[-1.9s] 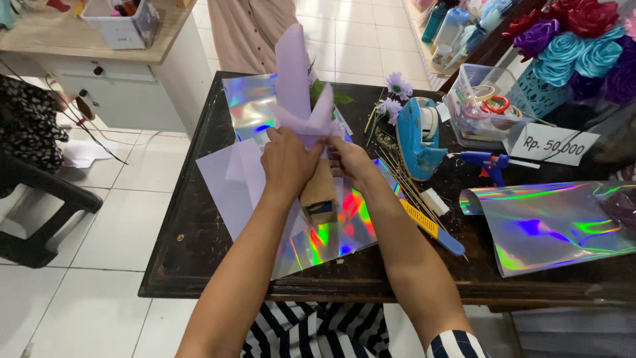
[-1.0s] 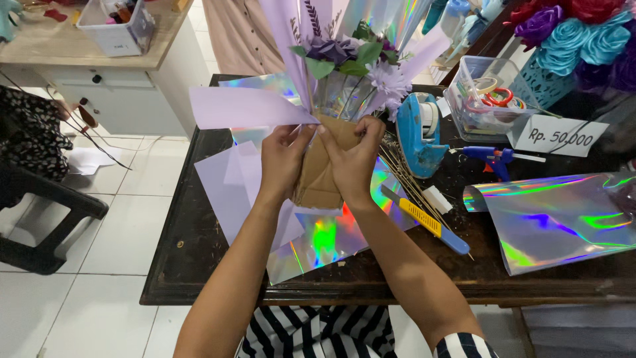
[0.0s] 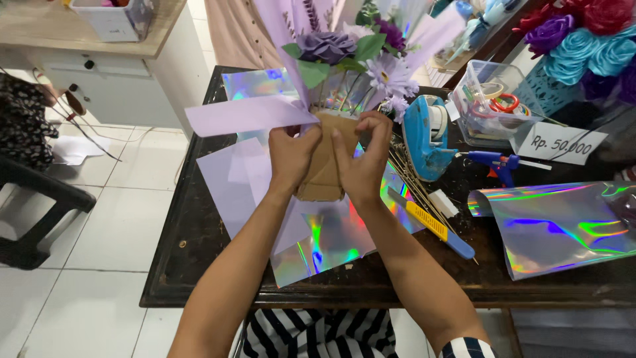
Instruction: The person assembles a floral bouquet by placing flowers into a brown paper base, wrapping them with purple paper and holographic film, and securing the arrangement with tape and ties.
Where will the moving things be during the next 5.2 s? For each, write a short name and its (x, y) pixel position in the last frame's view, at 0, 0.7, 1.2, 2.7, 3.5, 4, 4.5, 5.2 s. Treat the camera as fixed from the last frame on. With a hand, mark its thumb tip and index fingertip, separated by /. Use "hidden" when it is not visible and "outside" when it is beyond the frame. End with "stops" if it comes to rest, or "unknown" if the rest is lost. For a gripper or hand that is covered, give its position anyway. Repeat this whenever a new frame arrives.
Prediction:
purple-wrapped flower bouquet with brown cardboard base: (336, 115) (337, 109) (329, 101) (334, 122) (295, 120) (299, 120) (318, 144) (322, 145)
left hand: (318, 130)/(315, 125) (340, 140)/(315, 104) (319, 134)/(299, 102) (318, 139)/(297, 121) (287, 136)/(284, 109) (285, 136)/(284, 110) (302, 158)/(309, 140) (302, 163)/(306, 143)
right hand: (333, 130)/(358, 133) (342, 119)/(345, 123) (461, 75)/(450, 74) (334, 161)/(337, 142) (375, 160)/(391, 145) (400, 152)/(405, 152) (446, 136)/(446, 147) (447, 141)/(449, 140)

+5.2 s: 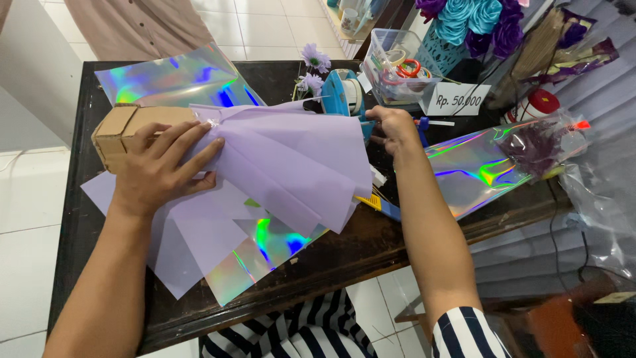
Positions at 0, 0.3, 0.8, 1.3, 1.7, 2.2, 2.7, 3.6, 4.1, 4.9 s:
right hand: (368, 113)/(369, 112) (373, 113)/(371, 113) (365, 108)/(366, 121) (360, 115)/(371, 119) (360, 117)/(369, 122) (353, 111)/(368, 116) (357, 111)/(364, 114) (363, 110)/(370, 109) (366, 118)/(369, 113) (369, 107)/(375, 95)

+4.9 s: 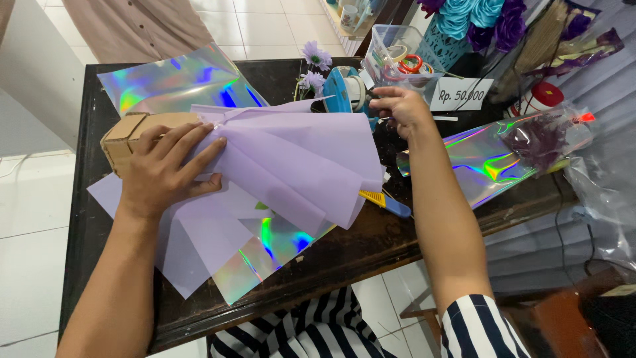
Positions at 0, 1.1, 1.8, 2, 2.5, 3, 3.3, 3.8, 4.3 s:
purple-wrapped flower bouquet with brown cardboard base: (242, 141) (236, 148) (228, 150) (238, 156) (213, 198) (210, 208) (218, 209) (208, 205) (211, 205)
strip of clear tape: hidden (378, 120) (260, 134) (246, 115) (197, 183) hidden hidden hidden hidden
left hand: (222, 165)/(227, 140) (219, 165)/(227, 143) (212, 171)/(210, 131) (215, 180)/(215, 143) (193, 222)/(185, 215) (194, 224)/(188, 223) (198, 230)/(193, 225) (190, 222)/(192, 226) (194, 228)/(188, 226)
right hand: (371, 104)/(376, 92) (383, 111)/(390, 99) (267, 138)/(256, 122) (254, 131)/(252, 126) (202, 181)/(178, 161) (203, 197)/(184, 180) (209, 197)/(195, 183) (205, 190)/(200, 162) (203, 189)/(196, 162)

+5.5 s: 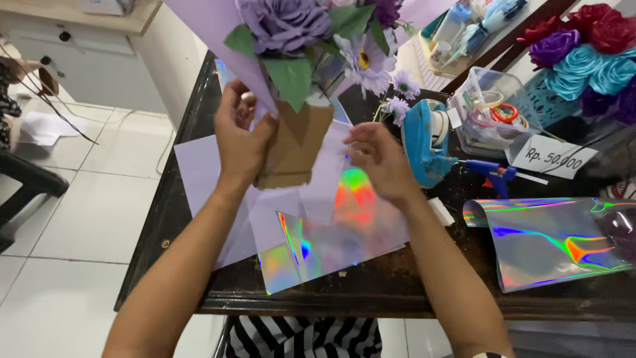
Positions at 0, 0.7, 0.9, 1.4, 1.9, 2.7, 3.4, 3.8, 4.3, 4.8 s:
purple-wrapped flower bouquet with brown cardboard base: (303, 101) (331, 115) (333, 116) (329, 116) (328, 115) (335, 110) (336, 112) (321, 112) (317, 123) (321, 123)
left hand: (277, 114)/(259, 81) (303, 132)/(297, 119) (307, 131)/(298, 118) (293, 122)/(291, 118) (291, 128)/(287, 118) (304, 125)/(304, 122) (305, 129)/(303, 119) (299, 122)/(297, 117) (293, 131)/(289, 129) (294, 132)/(294, 129)
right hand: (348, 152)/(354, 131) (333, 162)/(352, 133) (332, 161)/(353, 134) (321, 161)/(349, 132) (318, 164)/(346, 136) (330, 162)/(356, 139) (331, 158)/(352, 141) (319, 149)/(332, 144) (318, 157)/(329, 154) (320, 156)/(331, 157)

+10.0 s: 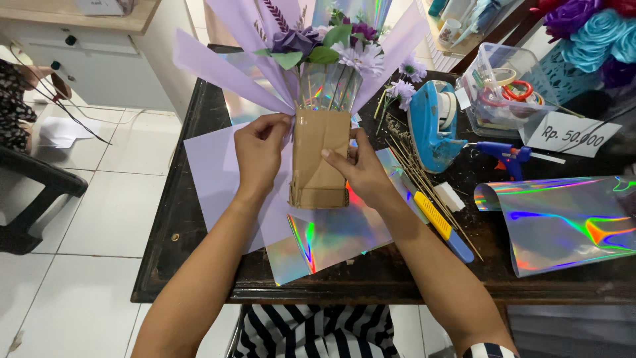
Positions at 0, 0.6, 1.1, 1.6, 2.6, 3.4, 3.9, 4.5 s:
purple-wrapped flower bouquet with brown cardboard base: (323, 111) (320, 111) (322, 114) (323, 108) (324, 109) (366, 125) (366, 129) (378, 142)
left hand: (288, 123)/(291, 118) (295, 121)/(293, 119) (291, 129)/(288, 120) (304, 122)/(296, 106) (326, 115)/(302, 116) (367, 135)/(347, 123) (370, 141)/(347, 124) (380, 152)/(360, 125)
right hand: (321, 151)/(335, 138) (324, 151)/(335, 141) (328, 157)/(333, 137) (331, 149)/(335, 127) (344, 144)/(355, 142) (360, 106)/(373, 121) (444, 64)/(445, 71) (367, 177)/(379, 161)

